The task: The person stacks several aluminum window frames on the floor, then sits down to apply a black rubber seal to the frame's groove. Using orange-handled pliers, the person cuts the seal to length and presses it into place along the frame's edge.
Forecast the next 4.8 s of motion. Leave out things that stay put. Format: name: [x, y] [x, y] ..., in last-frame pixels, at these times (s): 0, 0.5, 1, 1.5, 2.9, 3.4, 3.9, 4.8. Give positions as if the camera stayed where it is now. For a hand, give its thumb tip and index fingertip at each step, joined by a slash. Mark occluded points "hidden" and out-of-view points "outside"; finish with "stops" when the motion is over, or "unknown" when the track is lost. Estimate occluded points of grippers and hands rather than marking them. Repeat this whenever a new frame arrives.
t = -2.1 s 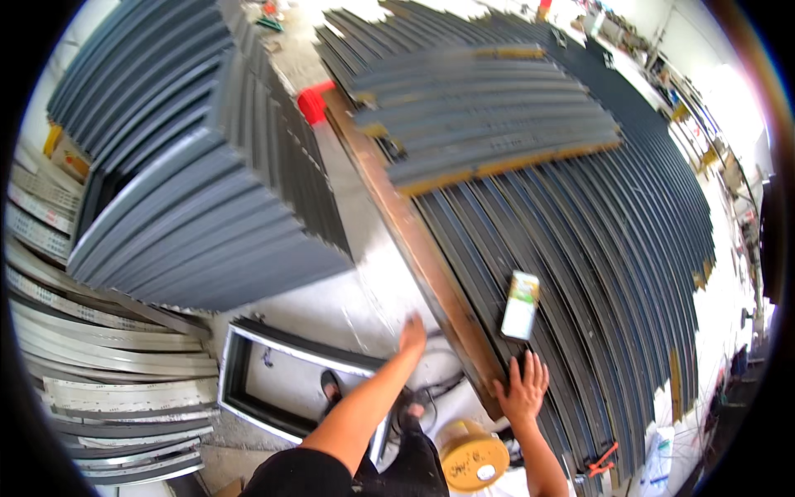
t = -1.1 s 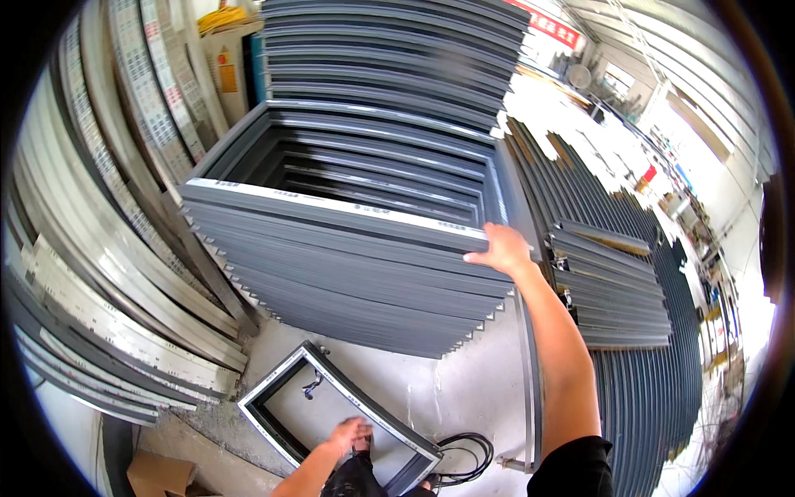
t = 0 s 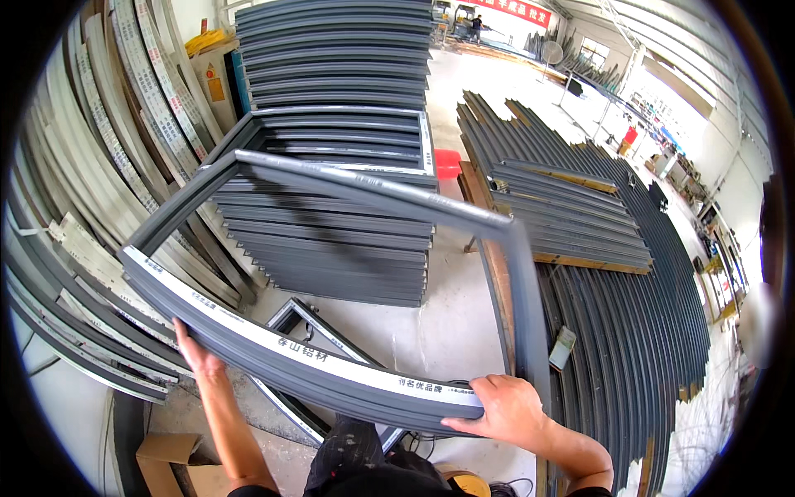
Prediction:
gray aluminum window frame: [345, 283] [349, 415] [320, 417] [312, 374] [343, 385] stops
left hand: [174, 316]/[190, 304] [207, 354]/[224, 349] [256, 382]/[273, 377] [235, 357]/[256, 357] [330, 455]/[344, 453] [326, 495]/outside outside [397, 457]/[400, 462]
right hand: [449, 422]/[483, 399] [458, 463]/[474, 453] [418, 487]/[452, 483] [356, 455]/[383, 450] [423, 396]/[421, 385] [423, 466]/[426, 462] [416, 457]/[421, 453] [387, 201]/[396, 182]

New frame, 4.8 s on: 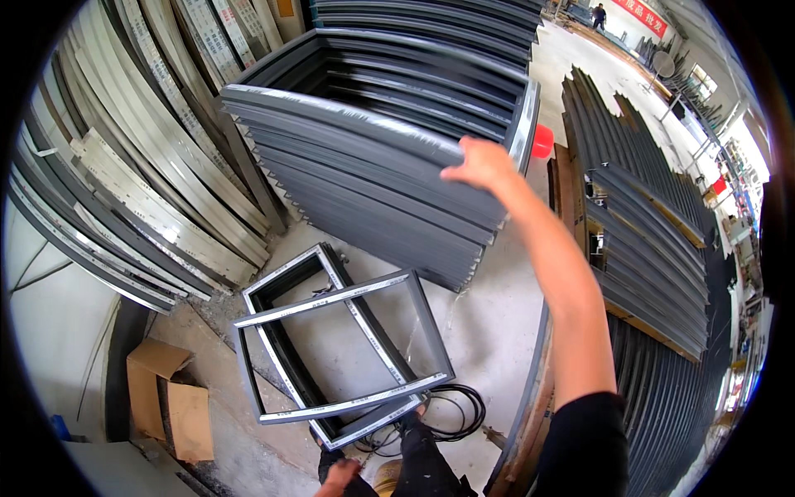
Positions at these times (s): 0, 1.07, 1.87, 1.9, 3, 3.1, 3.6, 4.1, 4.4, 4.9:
gray aluminum window frame: [391, 91] [318, 331] [258, 457] [258, 451] [315, 356] [316, 357] [319, 358] [316, 361] [314, 361] [308, 370]
left hand: [356, 462]/[358, 467] [209, 354]/[200, 355] [217, 443]/[216, 458] [217, 441]/[217, 456] [317, 416]/[314, 417] [308, 413]/[304, 416] [286, 412]/[285, 418] [297, 422]/[297, 426] [300, 425]/[300, 430] [308, 432]/[308, 435]
right hand: [446, 178]/[466, 155] outside [394, 488]/[419, 459] [395, 484]/[418, 453] [427, 410]/[422, 394] [416, 410]/[415, 395] [408, 393]/[412, 398] [413, 383]/[421, 385] [411, 374]/[420, 383] [416, 373]/[418, 379]

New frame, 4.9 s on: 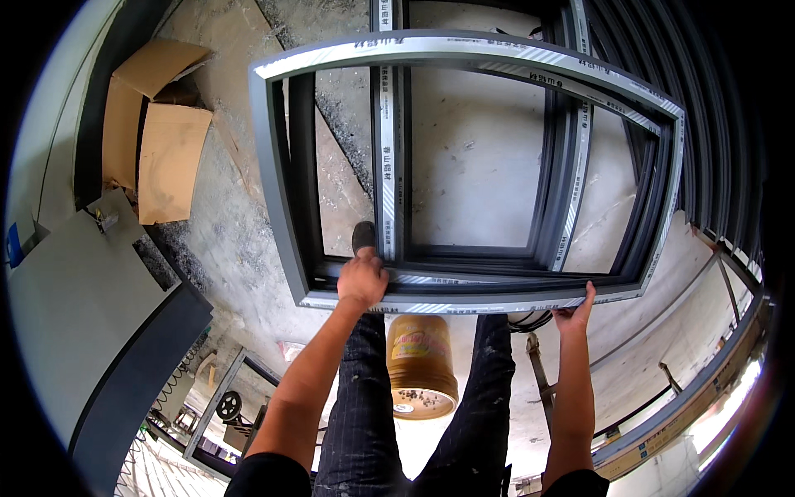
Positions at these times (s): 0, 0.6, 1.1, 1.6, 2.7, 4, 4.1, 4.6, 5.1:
gray aluminum window frame: [470, 174] [458, 186] [456, 170] [457, 165] [445, 140] [487, 148] [494, 152] [491, 152] [513, 161]
left hand: [383, 270]/[376, 269] [402, 333]/[387, 287] [389, 326]/[382, 280] [378, 277]/[377, 271] [430, 345]/[422, 341] [534, 401]/[523, 394] [553, 379]/[546, 370] [481, 405]/[480, 392] [654, 341]/[636, 323]
right hand: [591, 281]/[573, 277] [587, 278]/[572, 276] [578, 277]/[567, 278] [566, 278]/[557, 280] [707, 330]/[700, 329] unknown

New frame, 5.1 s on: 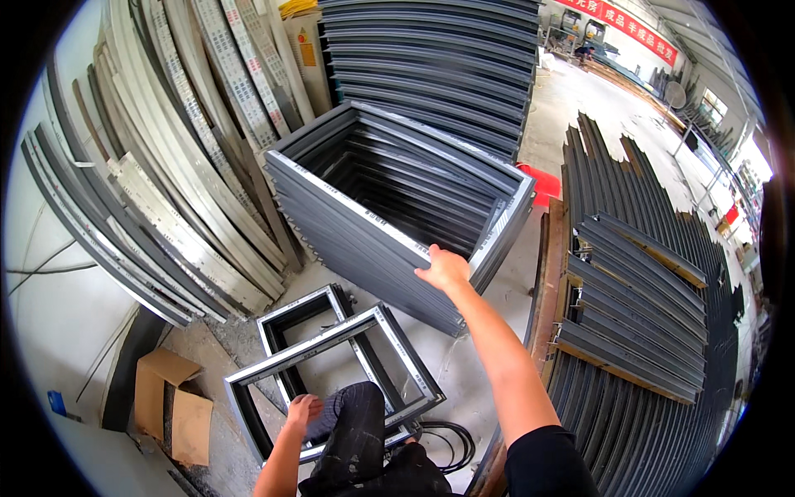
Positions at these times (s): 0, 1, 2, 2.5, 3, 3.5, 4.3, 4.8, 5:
gray aluminum window frame: [401, 183] [381, 186] [392, 255] [399, 343] [381, 368] [302, 428] [272, 443] [313, 388] [317, 392]
left hand: [311, 396]/[316, 398] [389, 271]/[399, 270] [293, 222]/[282, 227] [237, 280]/[230, 283] [205, 326]/[198, 340] [190, 393]/[191, 409] [199, 449]/[200, 463] [269, 439]/[270, 446] [275, 446]/[276, 453]
right hand: [417, 272]/[435, 257] [383, 270]/[413, 263] [372, 421]/[404, 419] [397, 483]/[428, 475] outside outside [341, 481]/[371, 455] [398, 417]/[408, 396] [405, 425]/[412, 406]

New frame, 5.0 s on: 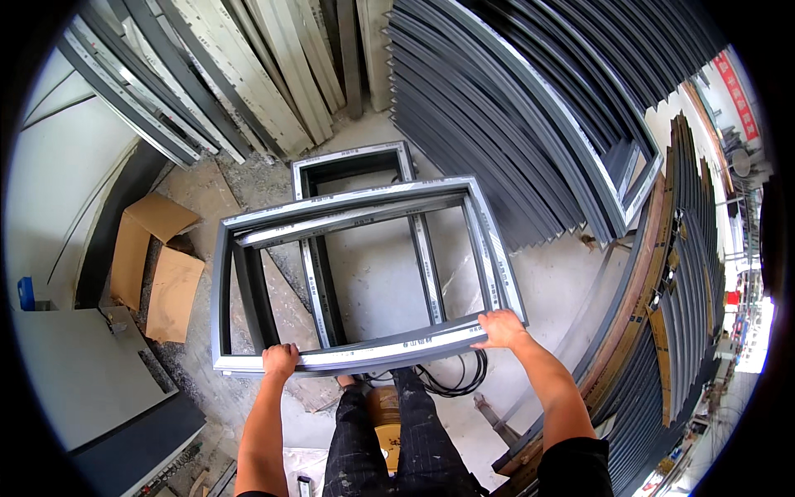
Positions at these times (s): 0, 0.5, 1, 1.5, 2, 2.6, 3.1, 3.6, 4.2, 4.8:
gray aluminum window frame: [559, 87] [559, 87] [556, 80] [547, 155] [537, 230] [355, 356] [318, 388] [359, 251] [368, 279] [363, 274]
left hand: [293, 345]/[289, 354] [298, 365]/[290, 363] [286, 410]/[286, 414] [384, 315]/[377, 309] [506, 173]/[478, 173] [247, 348]/[212, 350] [195, 399]/[189, 414] [300, 328]/[293, 338] [352, 364]/[344, 368] [312, 398]/[307, 400]
right hand: [476, 348]/[489, 325] [470, 341]/[473, 327] [590, 198]/[609, 187] [546, 307]/[564, 294] [545, 444]/[569, 429] outside/[547, 459] [449, 494]/[497, 441] [484, 338]/[507, 301] [482, 355]/[490, 331] [542, 259]/[549, 251]

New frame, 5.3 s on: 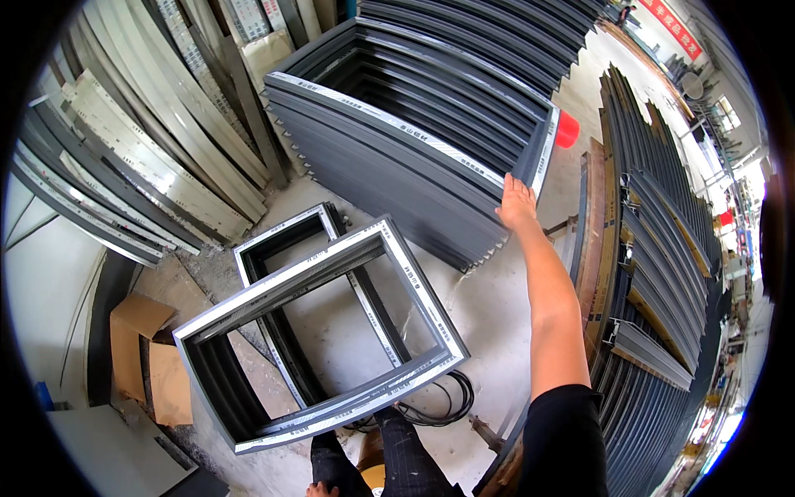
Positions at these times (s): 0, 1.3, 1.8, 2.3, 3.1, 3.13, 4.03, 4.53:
gray aluminum window frame: [420, 97] [380, 278] [289, 344] [272, 353] [307, 333] [310, 333] [315, 337] [317, 336]
left hand: [339, 488]/[320, 481] [300, 293]/[280, 299] [234, 396]/[229, 409] [265, 422]/[267, 434] [295, 438]/[280, 430] [292, 439]/[276, 430] [273, 448]/[261, 441] [278, 446]/[264, 438]
right hand: [500, 206]/[510, 179] [411, 473]/[438, 460] [398, 463]/[423, 445] [415, 414]/[423, 390] [395, 413]/[398, 403] [396, 410]/[398, 400] [406, 380]/[405, 381] [406, 389]/[405, 386]

